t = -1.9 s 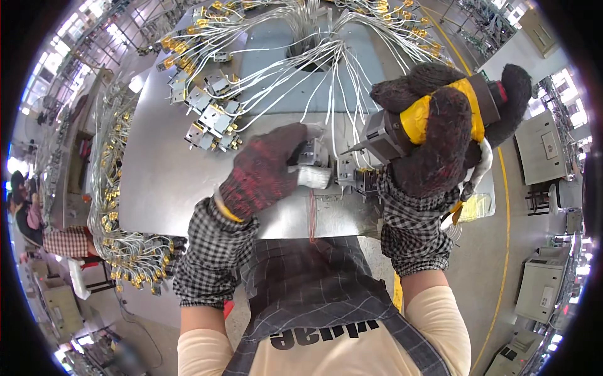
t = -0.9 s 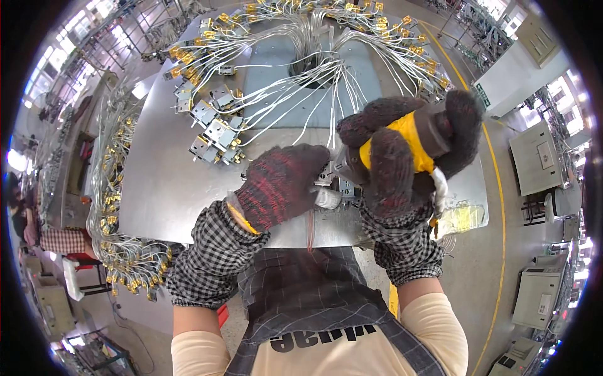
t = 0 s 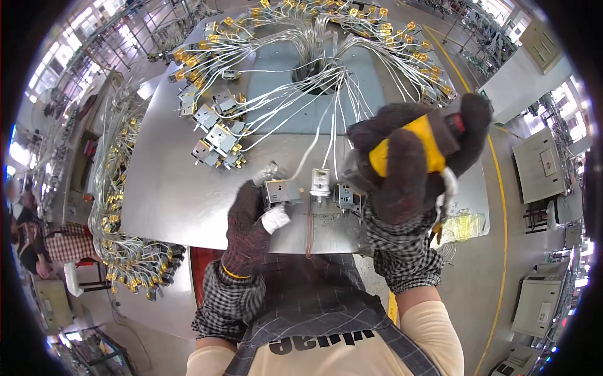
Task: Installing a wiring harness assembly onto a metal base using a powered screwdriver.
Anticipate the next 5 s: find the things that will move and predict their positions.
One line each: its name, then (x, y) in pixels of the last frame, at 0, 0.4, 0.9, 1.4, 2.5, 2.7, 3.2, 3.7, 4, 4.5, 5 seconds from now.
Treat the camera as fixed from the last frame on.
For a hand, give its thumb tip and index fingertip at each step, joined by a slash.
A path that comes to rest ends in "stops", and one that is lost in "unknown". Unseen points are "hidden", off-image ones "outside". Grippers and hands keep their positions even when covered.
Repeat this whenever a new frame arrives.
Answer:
yellow-taped powered screwdriver: (410, 149) (417, 143) (394, 147) (395, 145) (426, 139) (412, 141) (384, 144) (391, 144) (391, 145) (393, 143) (390, 167)
metal thermostat with white lead: (281, 192) (315, 178) (348, 199) (348, 199) (348, 199) (348, 199) (348, 199) (348, 199) (348, 199) (348, 199) hidden
metal thermostat with white lead: (222, 139) (222, 139) (249, 154) (276, 169) (316, 176) (323, 176) (318, 180) (318, 180) (318, 180) (318, 180) (346, 178)
metal thermostat with white lead: hidden hidden hidden hidden hidden hidden hidden (251, 190) (251, 192) (277, 187) (297, 181)
left hand: (291, 210)/(279, 171) (327, 198)/(317, 159) (271, 168)/(263, 112) (288, 196)/(284, 144) (314, 200)/(317, 161) (316, 197)/(324, 161) (250, 135)/(228, 98) (254, 153)/(243, 130) (254, 198)/(256, 156) (269, 209)/(271, 153) (298, 208)/(297, 161)
right hand: (417, 129)/(480, 93) (472, 135)/(476, 92) (391, 133)/(441, 99) (405, 122)/(434, 79) (439, 119)/(483, 94) (437, 134)/(488, 88) (388, 126)/(450, 82) (383, 123)/(455, 78) (389, 118)/(459, 83) (407, 119)/(448, 82) (380, 168)/(405, 111)

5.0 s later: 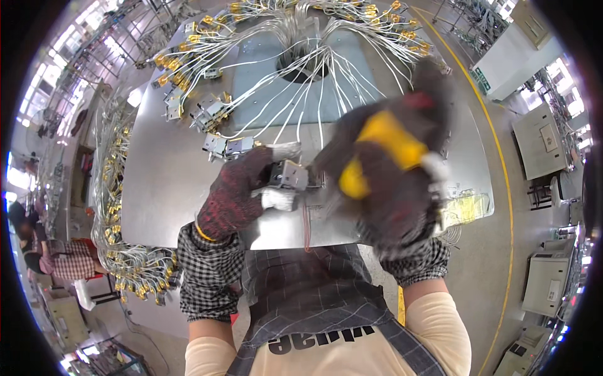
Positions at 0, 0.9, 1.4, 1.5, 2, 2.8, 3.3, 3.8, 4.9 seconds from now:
yellow-taped powered screwdriver: (382, 153) (434, 90) (374, 124) (373, 125) (372, 116) (379, 120) (391, 120) (375, 122) (378, 121)
metal thermostat with white lead: (338, 167) (392, 160) hidden hidden hidden hidden hidden hidden hidden
metal thermostat with white lead: (289, 175) (303, 172) (319, 169) (318, 170) (315, 173) (315, 173) (315, 173) hidden hidden
metal thermostat with white lead: (240, 146) (240, 146) (240, 146) (240, 146) (268, 174) (278, 180) (316, 167) stops
metal thermostat with white lead: hidden hidden hidden hidden hidden hidden hidden (273, 153) (261, 134)
left hand: (293, 202)/(288, 154) (313, 192)/(299, 149) (327, 192)/(317, 152) (320, 193)/(310, 150) (264, 169)/(270, 142) (295, 190)/(278, 149) (322, 188)/(311, 155) (276, 167)/(272, 140) (268, 142)/(271, 130)
right hand: (369, 156)/(394, 91) (426, 71)/(452, 37) (359, 109)/(439, 41) (352, 114)/(431, 46) (374, 96)/(422, 38) (386, 71)/(458, 32) (383, 104)/(469, 46) (367, 101)/(425, 46) (362, 101)/(433, 50)

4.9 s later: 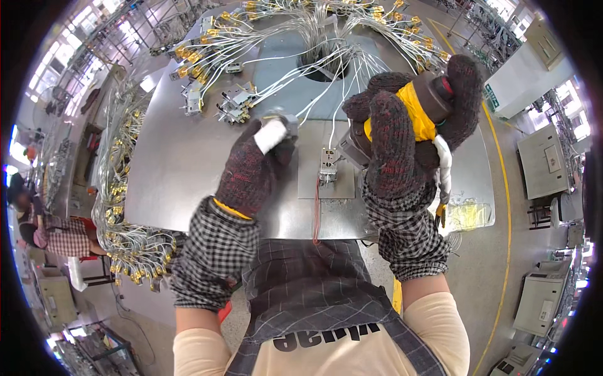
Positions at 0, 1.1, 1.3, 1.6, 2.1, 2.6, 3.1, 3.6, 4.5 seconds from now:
yellow-taped powered screwdriver: (398, 118) (435, 118) (418, 116) (396, 122) (400, 131) (399, 135) (398, 131) (418, 118) (400, 122)
metal thermostat with white lead: (240, 136) (240, 136) (240, 136) (240, 136) (269, 156) (263, 133) (296, 169) (326, 155) (328, 165)
metal thermostat with white lead: (280, 125) (331, 155) (328, 161) (331, 163) stops
left hand: (287, 133)/(289, 123) (338, 180)/(332, 144) (335, 184)/(326, 149) (332, 189)/(325, 147) (275, 177)/(278, 137) (240, 137)/(259, 121) (302, 191)/(297, 155) (332, 183)/(320, 145) (276, 130)/(282, 103)
right hand: (385, 99)/(450, 60) (463, 99)/(502, 75) (443, 107)/(492, 63) (406, 104)/(437, 76) (395, 109)/(464, 69) (408, 125)/(474, 83) (418, 128)/(459, 75) (431, 110)/(491, 74) (424, 107)/(459, 62)

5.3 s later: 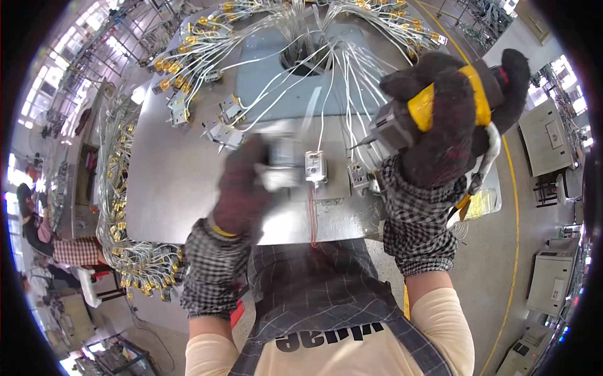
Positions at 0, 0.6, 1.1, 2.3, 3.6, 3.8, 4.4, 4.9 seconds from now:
yellow-taped powered screwdriver: (438, 105) (412, 114) (387, 127) (433, 110) (390, 119) (391, 121) (387, 127) (377, 125)
metal thermostat with white lead: (281, 150) (323, 163) (326, 162) (326, 162) hidden hidden hidden hidden
metal thermostat with white lead: (226, 136) (226, 136) hidden (318, 158) (329, 159) stops
metal thermostat with white lead: (231, 110) (231, 110) (231, 110) (231, 110) (231, 110) (263, 140) (266, 154) (290, 173)
metal thermostat with white lead: hidden (217, 128) (217, 128) (217, 128) (231, 139) (266, 174) (239, 173) (239, 173)
left hand: (283, 159)/(279, 124) (317, 179)/(319, 145) (282, 175)/(281, 131) (330, 179)/(312, 131) (246, 154)/(234, 126) (275, 173)/(270, 145) (289, 155)/(275, 123) (312, 189)/(303, 138)
right hand: (476, 90)/(491, 47) (419, 90)/(490, 52) (382, 117)/(457, 39) (454, 87)/(510, 64) (416, 95)/(441, 48) (440, 96)/(432, 50) (369, 104)/(452, 53) (371, 93)/(462, 38)

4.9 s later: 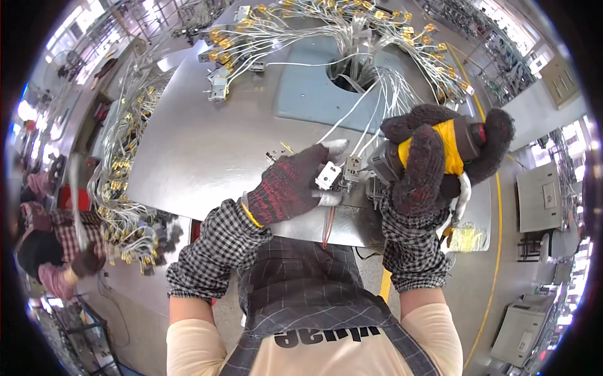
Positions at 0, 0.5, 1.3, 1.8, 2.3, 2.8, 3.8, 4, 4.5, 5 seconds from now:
yellow-taped powered screwdriver: (426, 150) (455, 147) (433, 147) (460, 145) (446, 146) (430, 142) (429, 144) stops
metal thermostat with white lead: (328, 175) (353, 168) (376, 183) stops
metal thermostat with white lead: (279, 157) (279, 157) (303, 172) (363, 170) (353, 165) (357, 167) (356, 172) stops
metal thermostat with white lead: (257, 67) (257, 67) (257, 67) (257, 67) (257, 67) (257, 67) (281, 122) (264, 93) stops
metal thermostat with white lead: (219, 88) (219, 88) (219, 88) (219, 88) (219, 88) (219, 88) (265, 157) (236, 115) hidden hidden
left hand: (331, 196)/(333, 147) (356, 195)/(346, 153) (298, 193)/(300, 151) (345, 189)/(342, 148) (351, 197)/(339, 152) (353, 194)/(345, 154) (279, 141)/(279, 84) (253, 92)/(239, 49) (245, 100)/(227, 66) (266, 70)/(271, 48)
right hand: (434, 125)/(499, 101) (488, 149)/(516, 117) (416, 131)/(484, 101) (502, 141)/(516, 113) (458, 127)/(512, 108) (454, 126)/(498, 98) (426, 128)/(476, 100) (429, 128)/(476, 99) (430, 134)/(476, 105) (425, 129)/(482, 102)

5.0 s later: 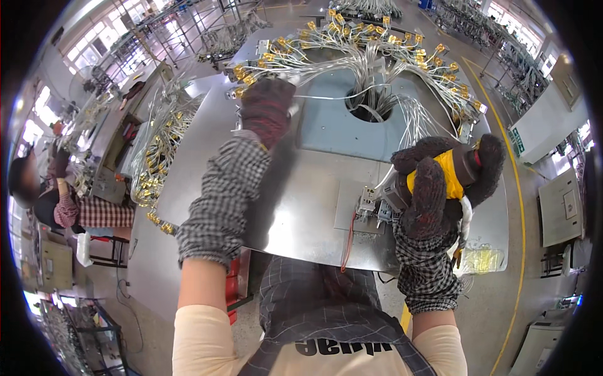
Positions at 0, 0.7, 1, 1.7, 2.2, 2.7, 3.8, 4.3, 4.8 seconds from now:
yellow-taped powered screwdriver: (432, 177) (435, 181) (432, 183) (436, 177) (459, 173) (446, 173) (510, 188) (537, 249) (526, 299)
metal thermostat with white lead: (286, 127) (286, 127) (318, 170) (350, 180) (361, 192) (370, 196) (367, 205) (362, 217) hidden
bunch of wired thermostats: hidden hidden (420, 126) (420, 126) (420, 126) (420, 126) (420, 126) (430, 179) (448, 215)
left hand: (288, 103)/(292, 82) (273, 107)/(279, 97) (295, 178)/(314, 151) (326, 171)/(341, 168) (365, 215)/(355, 176) (369, 221)/(361, 182) (366, 184)/(374, 179) (407, 110)/(413, 119) (489, 152)/(476, 134)
right hand: (428, 161)/(483, 127) (435, 176)/(484, 132) (423, 168)/(479, 130) (439, 160)/(483, 127) (491, 174)/(521, 130) (450, 155)/(499, 126) (537, 183)/(547, 148) (545, 256)/(562, 237) (541, 294)/(544, 289)

